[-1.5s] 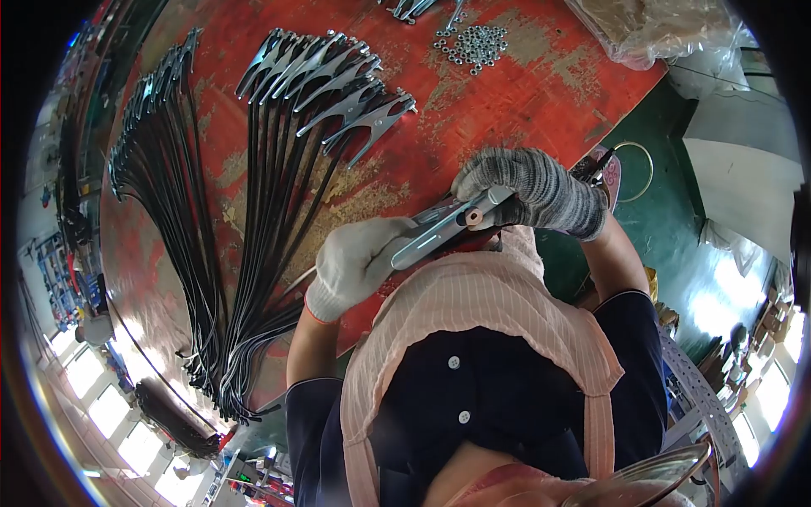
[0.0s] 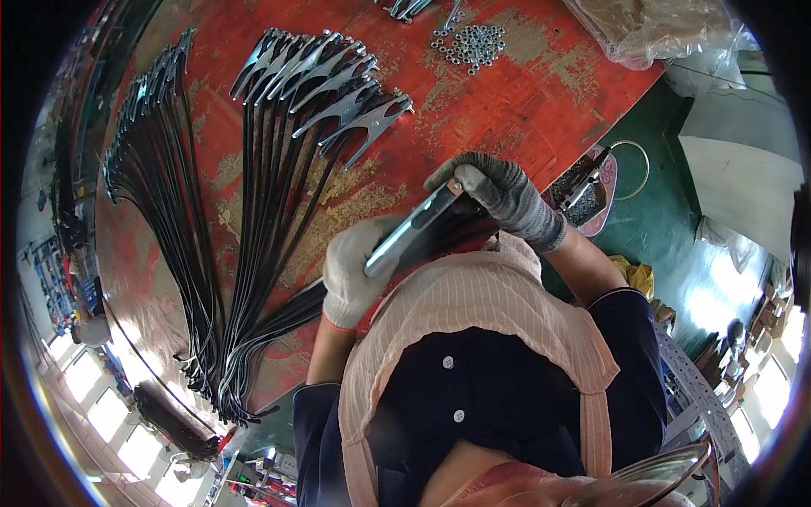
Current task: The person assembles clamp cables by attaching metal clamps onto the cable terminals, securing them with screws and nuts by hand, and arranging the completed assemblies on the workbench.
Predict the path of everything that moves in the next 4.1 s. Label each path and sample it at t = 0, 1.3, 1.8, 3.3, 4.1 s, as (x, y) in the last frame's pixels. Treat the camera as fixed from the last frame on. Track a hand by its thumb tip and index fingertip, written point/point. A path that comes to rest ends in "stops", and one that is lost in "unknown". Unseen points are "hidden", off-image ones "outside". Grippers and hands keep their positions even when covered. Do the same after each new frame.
metal spring clamp: (412, 228) (430, 156) (430, 157) (401, 113) (393, 122)
black cable with ring terminal: (291, 302) (315, 252) (317, 252) (296, 248) (289, 255)
left hand: (406, 244)/(396, 225) (416, 176)/(442, 144) (415, 174)/(441, 143) (382, 127)/(381, 95) (402, 190)/(381, 148)
right hand: (460, 169)/(436, 182) (464, 147)/(454, 130) (459, 154)/(446, 120) (399, 61)/(397, 46) (411, 18)/(405, 4)

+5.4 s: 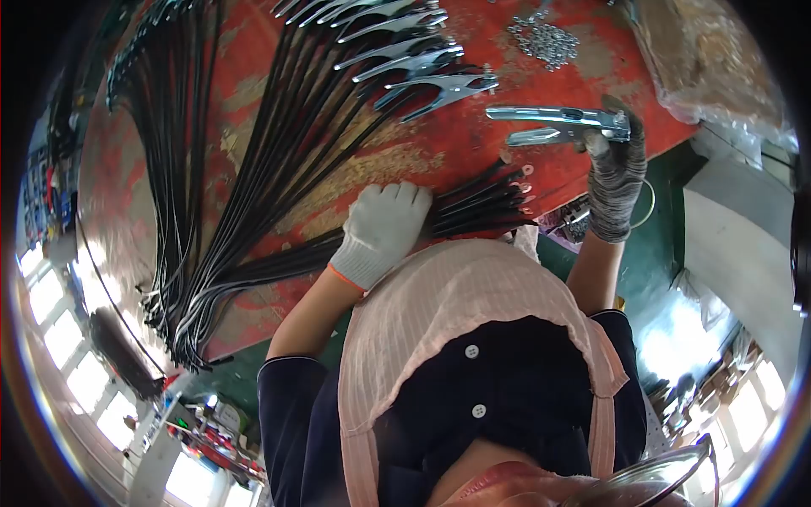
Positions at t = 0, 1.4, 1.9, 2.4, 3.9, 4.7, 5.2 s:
metal spring clamp: (564, 124) (499, 211) (474, 210) (472, 208) (478, 133) stops
black cable with ring terminal: (323, 247) (322, 240) (304, 255) (310, 252) (328, 195) stops
left hand: (418, 211)/(420, 196) (453, 223)/(461, 197) (426, 231)/(434, 206) (443, 235)/(444, 209) (459, 147)/(498, 120) stops
right hand: (584, 133)/(603, 101) (517, 215)/(515, 185) (510, 211)/(493, 176) (536, 169)/(493, 175) (521, 110)/(521, 97) (519, 145)/(511, 124) (537, 165)/(528, 128)

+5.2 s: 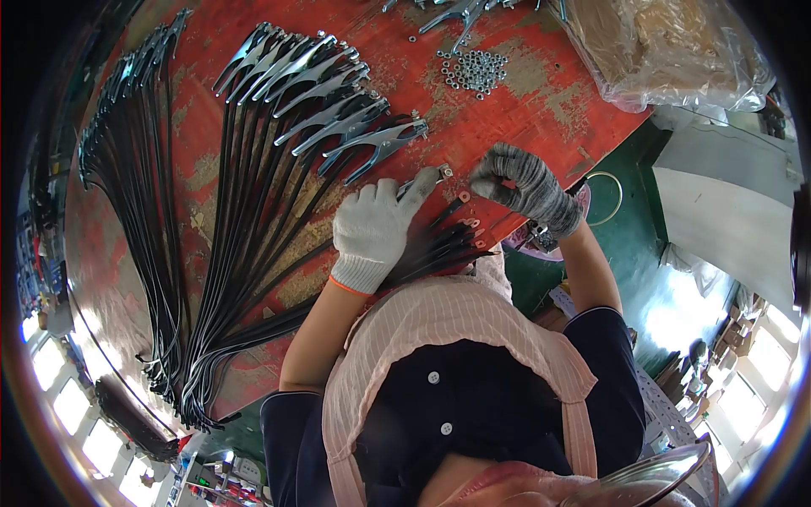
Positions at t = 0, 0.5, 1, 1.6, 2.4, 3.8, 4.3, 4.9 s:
metal spring clamp: (413, 185) (411, 176) (391, 129) (383, 114) (393, 116) (381, 134) stops
metal spring clamp: hidden hidden hidden hidden (558, 43) (567, 185) (497, 239) (455, 257)
black cable with ring terminal: (291, 271) (287, 273) (258, 275) hidden hidden hidden hidden hidden
black cable with ring terminal: hidden hidden hidden hidden hidden (294, 295) (291, 327) (294, 325)
left hand: (401, 204)/(426, 169) (400, 193)/(419, 159) (394, 154)/(382, 105) (406, 163)/(398, 118) (412, 174)/(402, 130) (394, 232)/(391, 215) (391, 256)/(397, 238) (397, 270)/(410, 250)
right hand: (476, 202)/(462, 168) (481, 193)/(471, 176) (491, 123)/(488, 98) outside (556, 74)/(555, 57) (575, 220)/(564, 186) (510, 250)/(517, 212) (494, 245)/(471, 217)

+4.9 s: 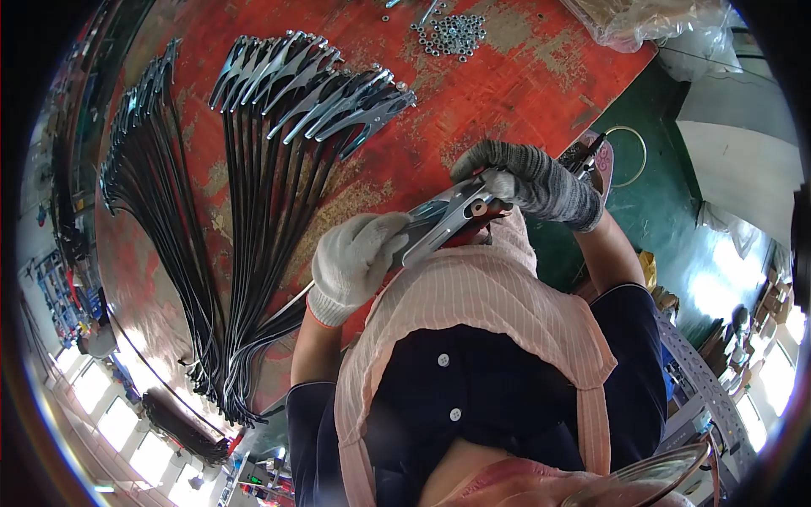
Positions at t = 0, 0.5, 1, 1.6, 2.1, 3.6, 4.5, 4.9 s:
metal spring clamp: (446, 218) (440, 243) (420, 259) (410, 239) (415, 238) (413, 154) stops
black cable with ring terminal: (294, 300) (291, 291) (289, 287) (287, 298) (294, 298) (299, 251) stops
left hand: (393, 239)/(401, 216) (400, 254)/(401, 234) (406, 268)/(400, 242) (405, 270)/(393, 242) (415, 276)/(404, 238) (407, 173)/(422, 137) stops
right hand: (479, 198)/(456, 174) (470, 236)/(447, 208) (445, 249)/(423, 227) (458, 204)/(432, 183) (458, 185)/(440, 186) (457, 92)/(459, 81) (449, 146)/(439, 129) (447, 152)/(433, 121)

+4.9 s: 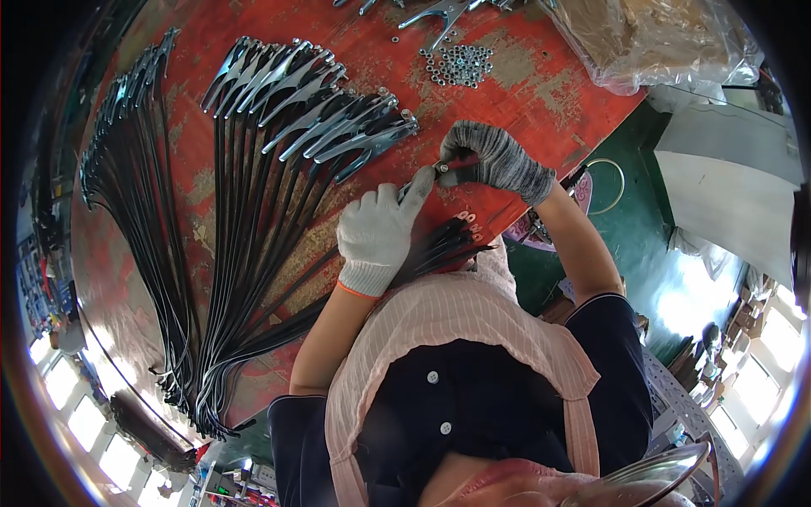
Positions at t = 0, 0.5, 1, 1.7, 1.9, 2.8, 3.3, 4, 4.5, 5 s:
metal spring clamp: (367, 137) (367, 137) (367, 137) (367, 137) (367, 137) (367, 137) (390, 126) (387, 115) (382, 130) (382, 117)
metal spring clamp: (411, 189) (411, 188) (411, 185) (379, 126) (369, 131) (401, 193) (415, 174) (390, 137) (418, 169) (412, 187)
metal spring clamp: hidden hidden hidden hidden hidden (565, 53) (552, 112) (544, 117) stops
black cable with ring terminal: (299, 280) (300, 279) (301, 278) hidden hidden (295, 302) stops
left hand: (407, 207)/(423, 168) (406, 207)/(424, 167) (407, 201)/(420, 166) (378, 157)/(374, 117) (379, 157)/(367, 117) (328, 265)/(312, 245) (419, 195)/(392, 134) (385, 159)/(373, 111) (412, 197)/(401, 144) (384, 157)/(368, 114)
right hand: (447, 185)/(435, 153) (464, 194)/(451, 160) (460, 188)/(462, 165) (517, 1)/outside (535, 6)/outside (585, 78)/(597, 65) (573, 137)/(574, 122) (559, 141)/(564, 130) stops

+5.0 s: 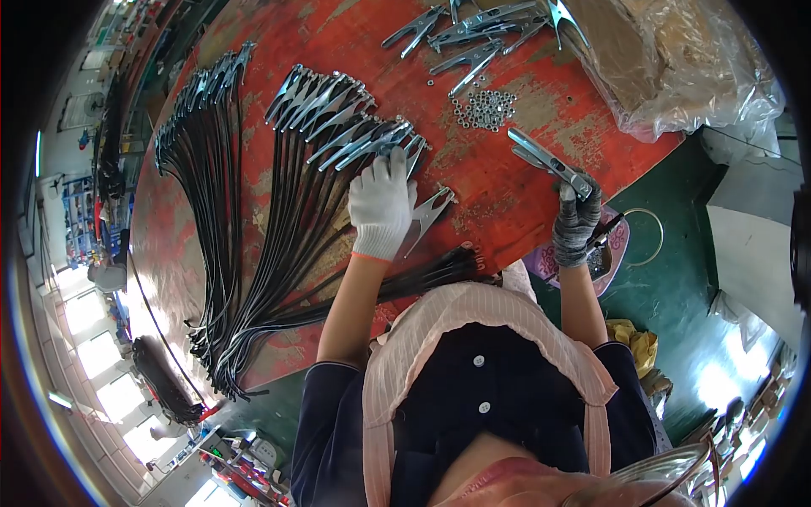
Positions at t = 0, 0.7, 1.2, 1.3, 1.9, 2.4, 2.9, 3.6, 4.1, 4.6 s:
metal spring clamp: (411, 152) (377, 141) (377, 141) (377, 141) (377, 141) (377, 141) hidden hidden hidden hidden
metal spring clamp: (428, 214) (445, 199) (448, 196) (446, 201) (431, 193) (422, 187) (407, 170) stops
metal spring clamp: (551, 164) (550, 164) (551, 164) (550, 161) (571, 148) (568, 151) (561, 160) stops
black cable with ring terminal: (310, 289) (330, 277) (322, 279) (316, 286) (286, 321) hidden hidden hidden hidden hidden
left hand: (410, 186)/(398, 150) (437, 226)/(428, 183) (434, 217)/(431, 180) (436, 215)/(435, 186) (439, 216)/(449, 195) (414, 207)/(412, 183) (410, 189)/(389, 147) unknown
right hand: (562, 187)/(571, 177) (562, 186)/(571, 175) (565, 186)/(573, 174) (563, 186)/(571, 173) (584, 178)/(589, 166) (584, 184)/(586, 169) (572, 185)/(579, 178) stops

